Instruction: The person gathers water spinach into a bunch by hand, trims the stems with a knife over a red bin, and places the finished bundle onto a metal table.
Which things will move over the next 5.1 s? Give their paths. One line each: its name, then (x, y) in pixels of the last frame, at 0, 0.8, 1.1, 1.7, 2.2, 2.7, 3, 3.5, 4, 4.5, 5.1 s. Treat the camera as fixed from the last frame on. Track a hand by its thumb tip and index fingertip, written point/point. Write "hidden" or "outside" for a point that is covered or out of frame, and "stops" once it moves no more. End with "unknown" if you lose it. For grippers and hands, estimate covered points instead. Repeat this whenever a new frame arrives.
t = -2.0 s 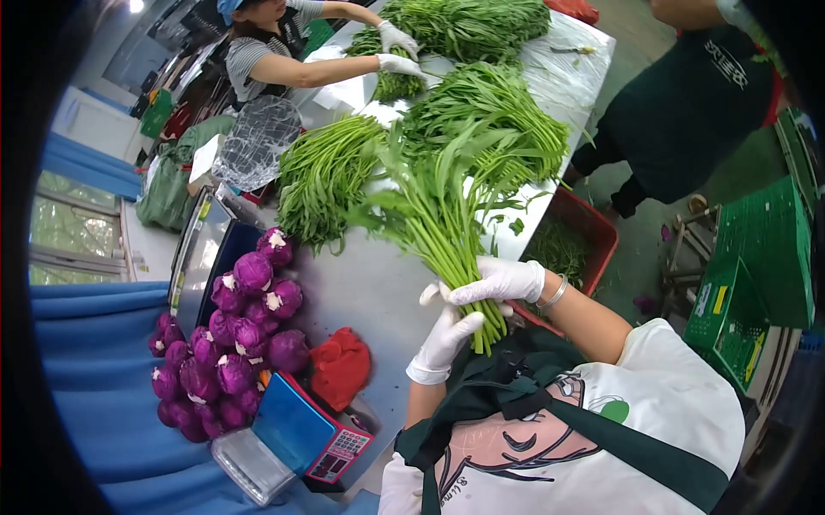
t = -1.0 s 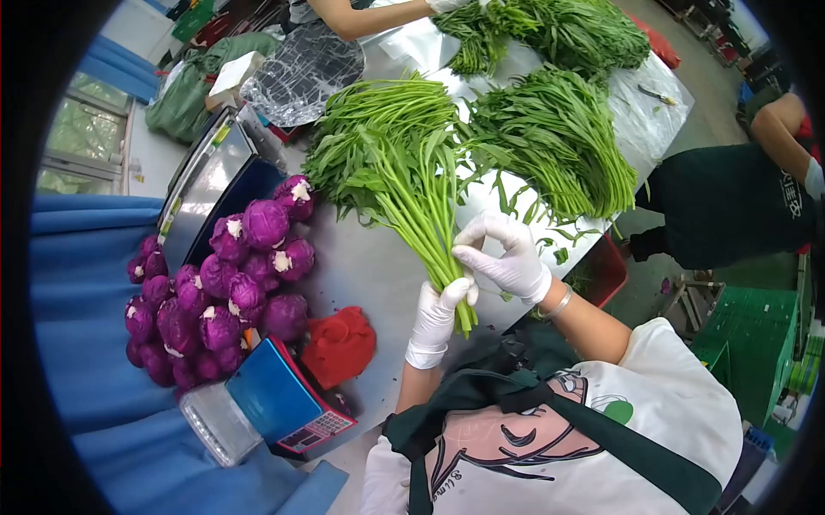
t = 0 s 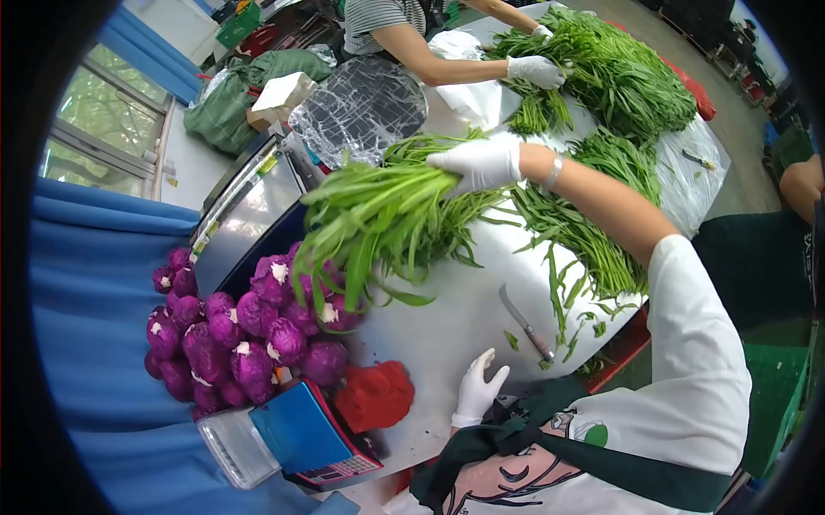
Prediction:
small water spinach bunch: (387, 212) (421, 180) (432, 183) hidden hidden hidden hidden hidden hidden hidden hidden
trimmed water spinach pile: (445, 229) (445, 229) (445, 229) (448, 186) (449, 196) (440, 228) (442, 243) (437, 235) (448, 228) (435, 232) (435, 232)
left hand: (507, 368)/(490, 350) (495, 334)/(486, 320) (496, 337)/(490, 324) (465, 130)/(455, 114) (467, 148)/(450, 157) (472, 185)/(455, 204) (474, 201)/(452, 197) (491, 252)/(484, 196) (484, 237)/(478, 184) (529, 292)/(533, 244) (531, 353)/(521, 316)
right hand: (452, 200)/(441, 176) (470, 190)/(435, 134) (475, 199)/(436, 156) (497, 196)/(485, 207) (476, 199)/(457, 198) (472, 228)/(445, 223) (470, 247)/(445, 246) (467, 255)/(464, 254) (542, 257)/(542, 252) (664, 271)/(694, 260) (665, 252)/(669, 247)

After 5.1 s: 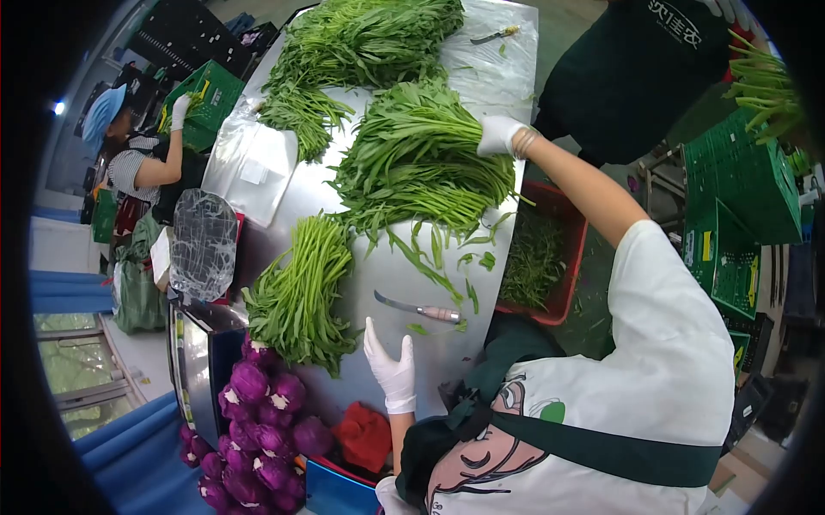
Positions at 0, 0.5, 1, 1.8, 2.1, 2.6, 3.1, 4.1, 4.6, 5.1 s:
large water spinach bunch: (432, 135) (430, 121) (426, 147) (421, 152) (419, 151) (411, 154) (412, 169) (528, 264) (581, 315) (590, 307)
left hand: (407, 340)/(368, 320) (419, 338)/(386, 317) (462, 211)/(453, 198) (471, 148)/(480, 154) (453, 145)/(475, 149) (443, 161)/(461, 162) (450, 184)/(453, 178) (549, 336)/(548, 314) (583, 335)/(588, 337) (595, 336)/(600, 331)
right hand: (485, 150)/(489, 140) (469, 143)/(474, 145) (474, 146)/(496, 133) (465, 141)/(487, 135) (458, 141)/(474, 142) (440, 176)/(459, 153) (447, 196)/(466, 158) (548, 339)/(545, 301) (591, 333)/(582, 332) (601, 329)/(592, 326)

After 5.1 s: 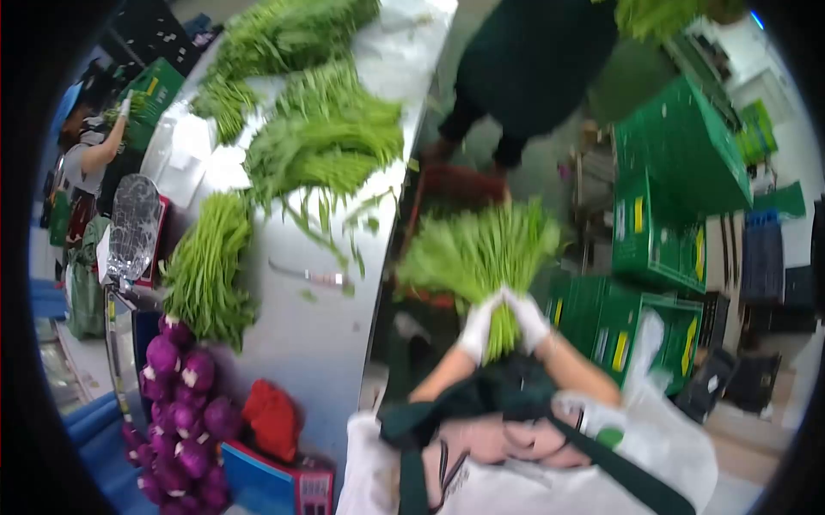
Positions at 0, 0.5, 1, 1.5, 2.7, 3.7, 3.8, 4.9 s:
large water spinach bunch: (487, 264) (493, 277) (476, 230) (469, 211) (482, 311) (397, 376) (399, 377) (392, 398)
left hand: (494, 293)/(502, 290) (504, 280)/(509, 276) (516, 311)/(503, 285) (500, 299)/(471, 271) (498, 328)/(501, 271) (403, 366)/(407, 342) (402, 370)/(405, 344) (362, 361)/(392, 341)
right hand: (503, 288)/(496, 288) (504, 280)/(498, 281) (511, 318)/(517, 258) (484, 306)/(481, 256) (512, 222)/(484, 292) (398, 350)/(391, 336) (400, 350)/(393, 336) (380, 381)/(371, 342)

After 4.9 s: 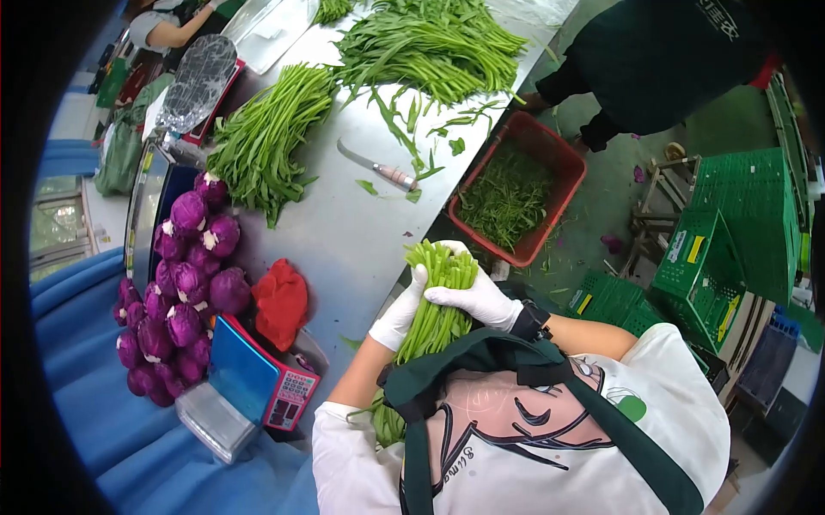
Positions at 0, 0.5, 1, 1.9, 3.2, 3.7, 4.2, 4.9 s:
large water spinach bunch: (432, 315) (405, 307) (361, 293) (494, 273) (538, 285) (537, 251) (534, 254) (501, 270)
curved knife: (378, 166) (378, 166) (370, 162) (592, 284) (569, 256) (600, 272) (572, 273) (544, 209)
left hand: (417, 265)/(448, 258) (408, 308)/(430, 276) (354, 293)/(386, 275) (508, 265)/(534, 268) (559, 282)/(561, 273) (544, 244)/(555, 252) (533, 240)/(549, 250) (487, 264)/(512, 266)
right hand: (431, 292)/(434, 249) (398, 285)/(408, 248) (366, 185)/(378, 171) (595, 299)/(599, 281) (591, 285)/(594, 279) (607, 288)/(614, 282) (576, 279)/(580, 276) (551, 239)/(555, 234)

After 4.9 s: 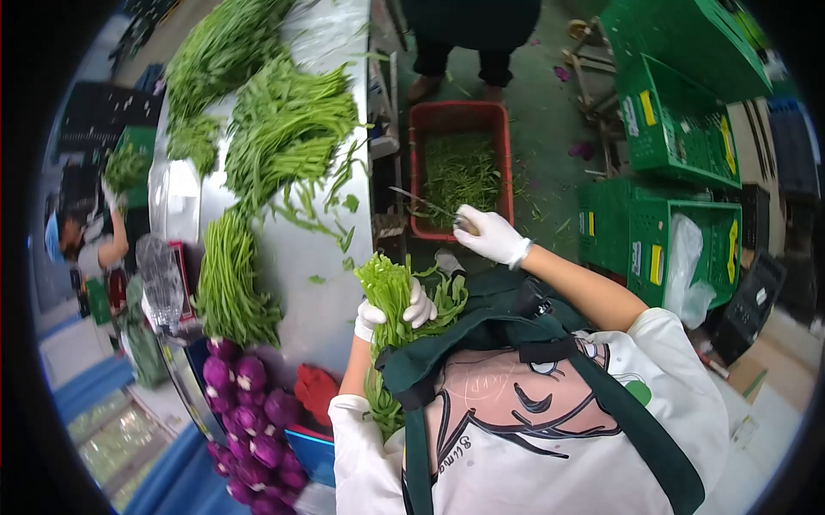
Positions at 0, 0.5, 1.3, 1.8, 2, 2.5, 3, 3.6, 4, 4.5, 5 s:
large water spinach bunch: (397, 313) (362, 415) (280, 387) (321, 299) (317, 303) (330, 311) (335, 309) (338, 311) (341, 296) (334, 282) (340, 233)
small water spinach bunch: hidden hidden hidden hidden hidden hidden hidden hidden (337, 340) (340, 349) (300, 360)
curved knife: (438, 210) (305, 251) (316, 256) stops
left hand: (377, 319)/(410, 299) (340, 409)/(351, 377) (301, 396)/(293, 360) (394, 328)/(389, 297) (389, 327)/(372, 286) (364, 350)/(379, 331) (385, 323)/(391, 308) (390, 328)/(392, 315) (394, 340)/(399, 327) (383, 370)/(388, 367) (353, 350)/(357, 348)
right hand: (458, 234)/(463, 224) (327, 261)/(318, 239) (445, 266)/(443, 245) (371, 289)/(375, 323) (388, 305)/(389, 327) (393, 323)/(390, 330) (379, 305)/(393, 299) (388, 330)/(381, 319) (385, 320)/(386, 320) (392, 327)/(391, 323) (459, 285)/(429, 276)

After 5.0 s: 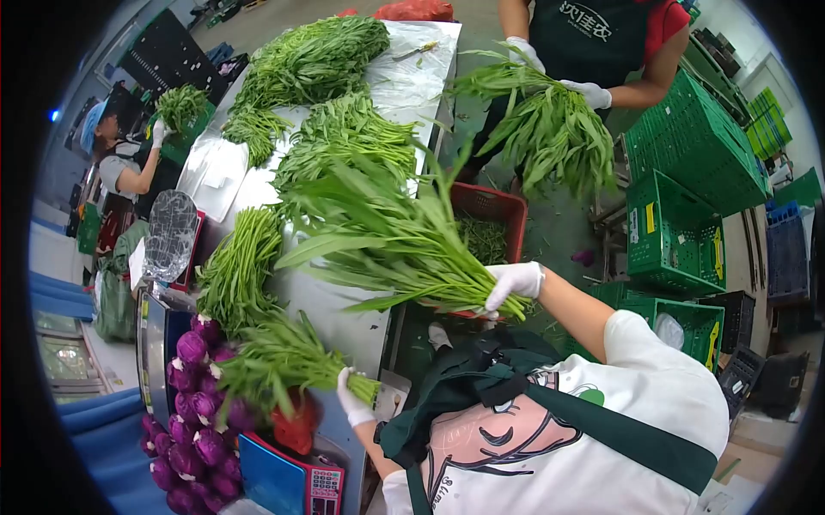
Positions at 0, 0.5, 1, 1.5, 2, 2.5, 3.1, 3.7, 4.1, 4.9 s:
large water spinach bunch: (400, 245) (516, 294) (511, 271) (502, 271) (476, 237) (469, 252) (479, 238) (460, 236) (453, 229) (532, 182)
small water spinach bunch: (294, 363) (318, 353) stops
left hand: (348, 372)/(352, 372) (327, 369)/(298, 376) (387, 319)/(369, 305) (402, 313)/(392, 303) (440, 301)/(470, 285) (480, 261)/(494, 236) (509, 282)/(502, 257) (489, 272)/(480, 244) (508, 262)/(494, 228) (410, 277)/(431, 271)
right hand: (489, 311)/(460, 304) (519, 312)/(517, 313) (525, 298)/(526, 301) (510, 300)/(509, 300) (507, 303)/(497, 295) (525, 299)/(502, 266) (482, 247)/(485, 206) (488, 291)/(485, 206) (467, 251)/(486, 194) (557, 170)/(542, 147)

